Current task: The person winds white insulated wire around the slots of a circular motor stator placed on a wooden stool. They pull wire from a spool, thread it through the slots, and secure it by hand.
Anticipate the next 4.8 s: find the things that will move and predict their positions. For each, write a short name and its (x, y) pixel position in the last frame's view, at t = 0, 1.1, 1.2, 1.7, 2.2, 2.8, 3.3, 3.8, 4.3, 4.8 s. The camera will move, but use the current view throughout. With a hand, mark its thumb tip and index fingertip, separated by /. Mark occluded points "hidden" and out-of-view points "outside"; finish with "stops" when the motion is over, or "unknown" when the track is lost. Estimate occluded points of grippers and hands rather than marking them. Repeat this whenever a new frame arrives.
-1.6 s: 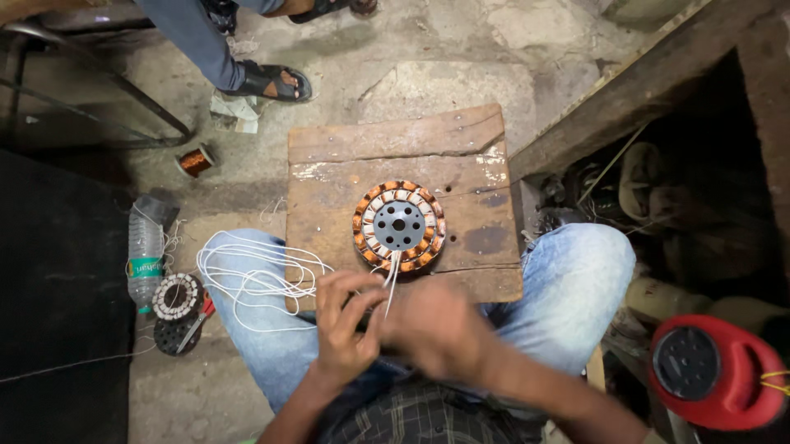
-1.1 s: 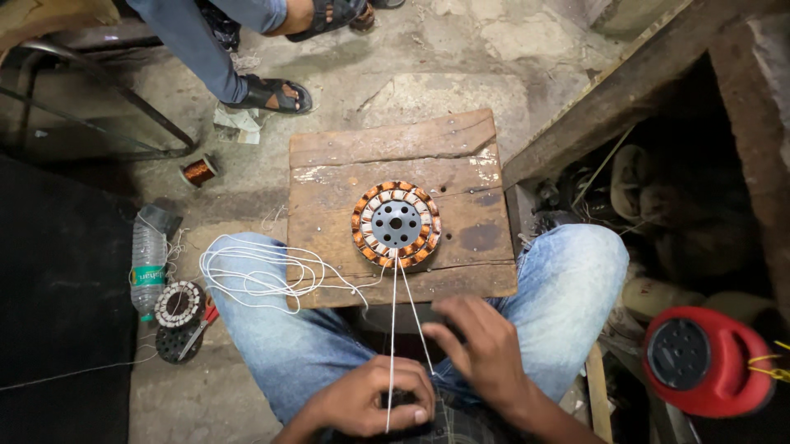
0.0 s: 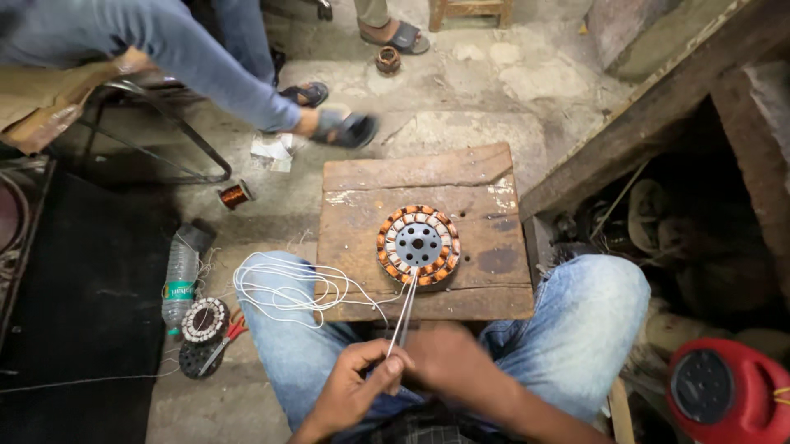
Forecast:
white insulated wire: (402, 318) (413, 307) (419, 309) (408, 310) (412, 315) (409, 315) (402, 314) (405, 314) (388, 302) (386, 304)
left hand: (398, 360)/(408, 369) (414, 346)/(418, 353) (419, 350)/(422, 354) (407, 347)/(413, 351) (410, 355)/(413, 353) (409, 359)/(411, 359) (401, 354)/(405, 350) (405, 356)/(410, 353) (362, 270)/(353, 243) outside
right hand: (417, 370)/(420, 363) (443, 328)/(455, 319) (426, 321)/(437, 310) (436, 324)/(444, 314) (432, 356)/(441, 345) (425, 335)/(450, 334) (435, 371)/(442, 365) (420, 367)/(432, 366) (415, 304)/(428, 303) (416, 313)/(430, 316)

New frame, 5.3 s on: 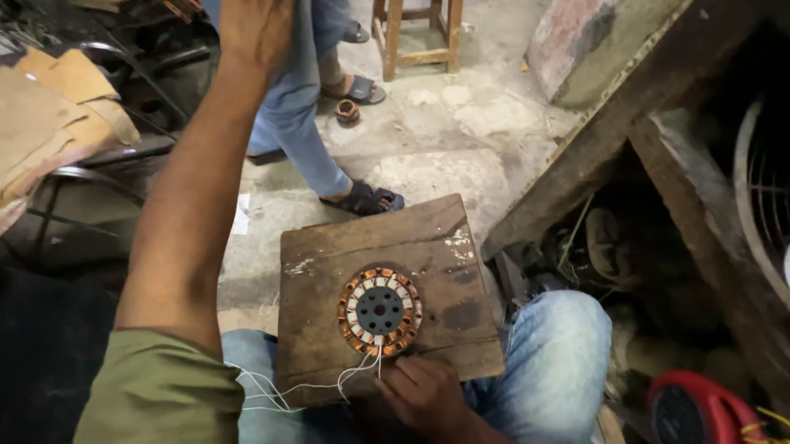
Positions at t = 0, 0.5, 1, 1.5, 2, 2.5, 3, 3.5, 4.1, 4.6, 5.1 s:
white insulated wire: (349, 372) (350, 382) (347, 369) (377, 389) (342, 371) (355, 354) (381, 365) (386, 391) (356, 409) (376, 379) (380, 335)
thin pale stick: hidden hidden (194, 254) (347, 378) (337, 374) (326, 370) hidden hidden hidden hidden hidden
left hand: (279, 14)/outside (28, 143)/(3, 121) (217, 237)/(206, 231) (358, 379)/(351, 371) (136, 185)/(96, 150) (112, 170)/(83, 153) (346, 353)/(334, 331) (354, 356)/(353, 350) outside (369, 436)/(396, 426) (364, 305)/(378, 281)
right hand: (381, 386)/(396, 387) (377, 391)/(385, 387) (375, 413)/(386, 407) (393, 432)/(408, 418) (380, 386)/(384, 379) (383, 399)/(385, 388) (399, 411)/(414, 395) outside (390, 388)/(397, 381) (415, 410)/(418, 392) (378, 364)/(381, 357)

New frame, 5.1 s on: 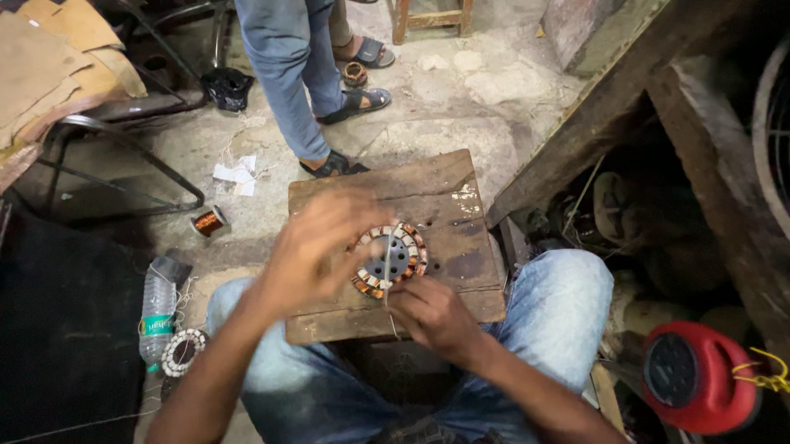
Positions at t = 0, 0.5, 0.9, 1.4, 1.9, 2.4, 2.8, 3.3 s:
white insulated wire: (388, 277) (379, 280) (380, 280) (383, 293) (376, 316) (389, 305) (386, 347) (381, 336)
left hand: (372, 244)/(387, 219) (365, 285)/(362, 267) (377, 305)/(363, 281) (379, 314)/(380, 280) (375, 310)/(385, 278) (376, 314)/(386, 284) (374, 316)/(382, 284) (380, 312)/(384, 282)
right hand: (385, 309)/(388, 302) (383, 272)/(389, 263) (383, 254)/(394, 250) (387, 249)/(384, 233) (376, 358)/(385, 350) (384, 320)/(394, 320) (401, 426)/(411, 413) (387, 400)/(389, 409)

